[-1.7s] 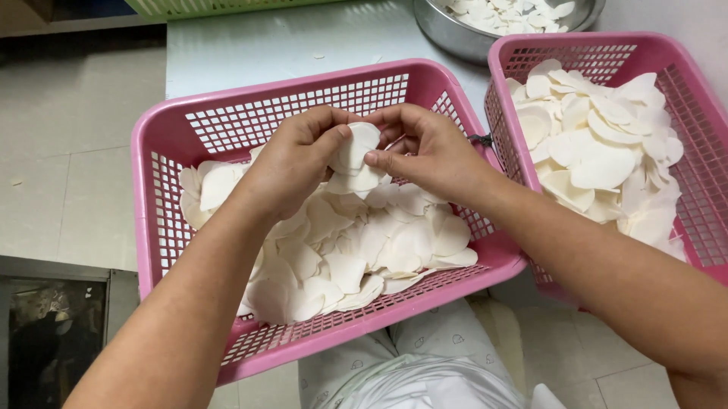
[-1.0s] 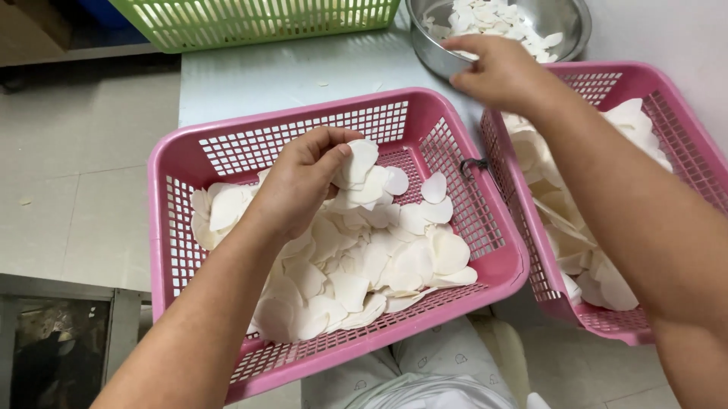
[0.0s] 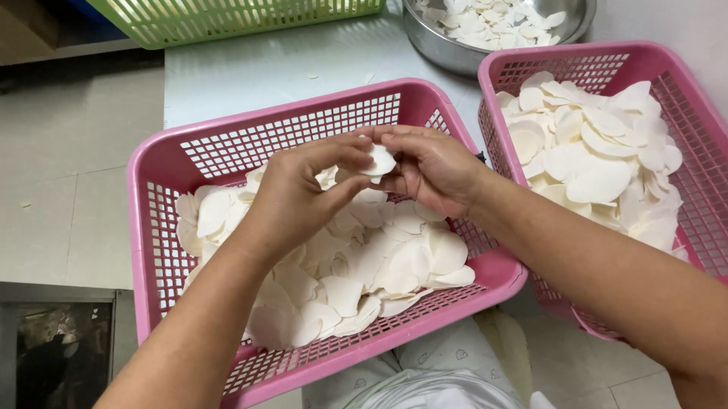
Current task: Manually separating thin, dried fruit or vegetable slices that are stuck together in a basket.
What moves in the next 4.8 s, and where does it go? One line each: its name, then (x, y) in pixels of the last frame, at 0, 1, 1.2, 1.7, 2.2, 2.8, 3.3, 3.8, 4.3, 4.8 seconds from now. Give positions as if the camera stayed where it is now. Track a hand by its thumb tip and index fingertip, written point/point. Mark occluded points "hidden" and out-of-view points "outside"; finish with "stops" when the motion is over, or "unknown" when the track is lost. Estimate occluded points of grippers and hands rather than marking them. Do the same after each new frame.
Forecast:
stack of white dried slices: (373, 161) (362, 156) (361, 153) (367, 155) (364, 161) (356, 156) (355, 158) (359, 170) (372, 155) (566, 79)
left hand: (369, 183)/(374, 162) (328, 144)/(343, 140) (356, 167)/(365, 148) (341, 157)/(356, 148) (329, 156)/(349, 135) (352, 176)/(355, 153) (350, 168)/(354, 154) (348, 160)/(353, 152) (364, 170)/(371, 152) (382, 238)/(392, 226)
right hand: (384, 138)/(359, 134) (378, 152)/(363, 125) (377, 141)/(361, 125) (373, 147)/(361, 124) (374, 165)/(361, 129) (373, 163)/(357, 124) (374, 156)/(361, 137) (372, 158)/(359, 141) (374, 135)/(355, 121) (568, 67)/(563, 48)

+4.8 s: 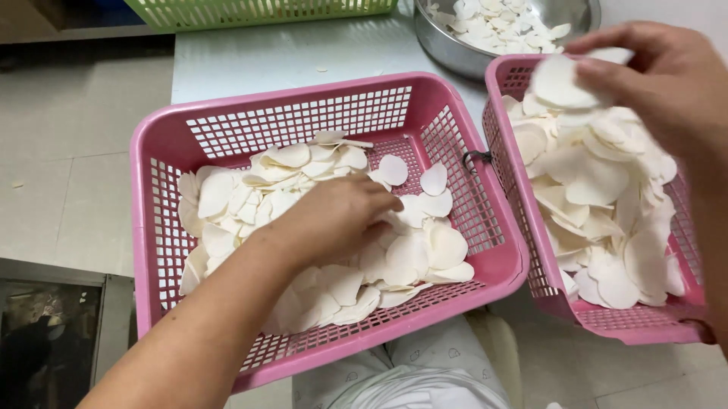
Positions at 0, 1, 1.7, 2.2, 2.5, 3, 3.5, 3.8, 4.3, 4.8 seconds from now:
stack of white dried slices: hidden (429, 251) (381, 164) (386, 163) (385, 164) (395, 152) (403, 151) (395, 157) (389, 168) (381, 162)
left hand: (387, 225)/(396, 214) (410, 267)/(438, 237) (382, 153)/(375, 149) (393, 175)/(387, 138) (391, 173)/(388, 138) (368, 167)/(370, 124) (390, 176)/(395, 146) (387, 164)/(385, 144) (396, 173)/(390, 152) (389, 166)/(385, 133)
right hand: (575, 68)/(571, 49) (397, 172)/(378, 155) (396, 161)/(386, 135) (404, 152)/(388, 139) (406, 140)/(378, 143) (412, 138)/(393, 125) (405, 154)/(397, 129) (406, 148)/(399, 132) (387, 166)/(389, 153) outside

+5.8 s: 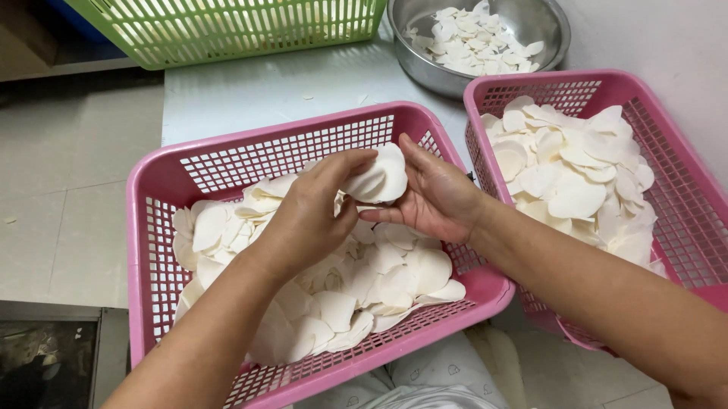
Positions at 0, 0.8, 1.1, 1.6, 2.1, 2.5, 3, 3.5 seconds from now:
stack of white dried slices: (379, 175) (381, 180) (436, 126) (630, 160) hidden hidden hidden hidden
clump of round white slices: hidden hidden hidden hidden hidden (392, 273) (353, 195) (349, 189)
clump of white dried slices: hidden hidden hidden hidden hidden (421, 276) (412, 212) (409, 202)
left hand: (345, 200)/(373, 157) (390, 205)/(386, 185) (362, 202)/(375, 187) (414, 296)/(413, 264) (392, 307)/(404, 276) (388, 284)/(400, 269) (355, 207)/(359, 181) (347, 201)/(356, 168)
right hand: (402, 133)/(354, 161) (387, 145)/(353, 161) (427, 133)/(414, 109) (630, 147)/(636, 123) (441, 263)/(425, 244) (438, 290)/(420, 258) (414, 214)/(400, 196) (404, 201)/(396, 185)

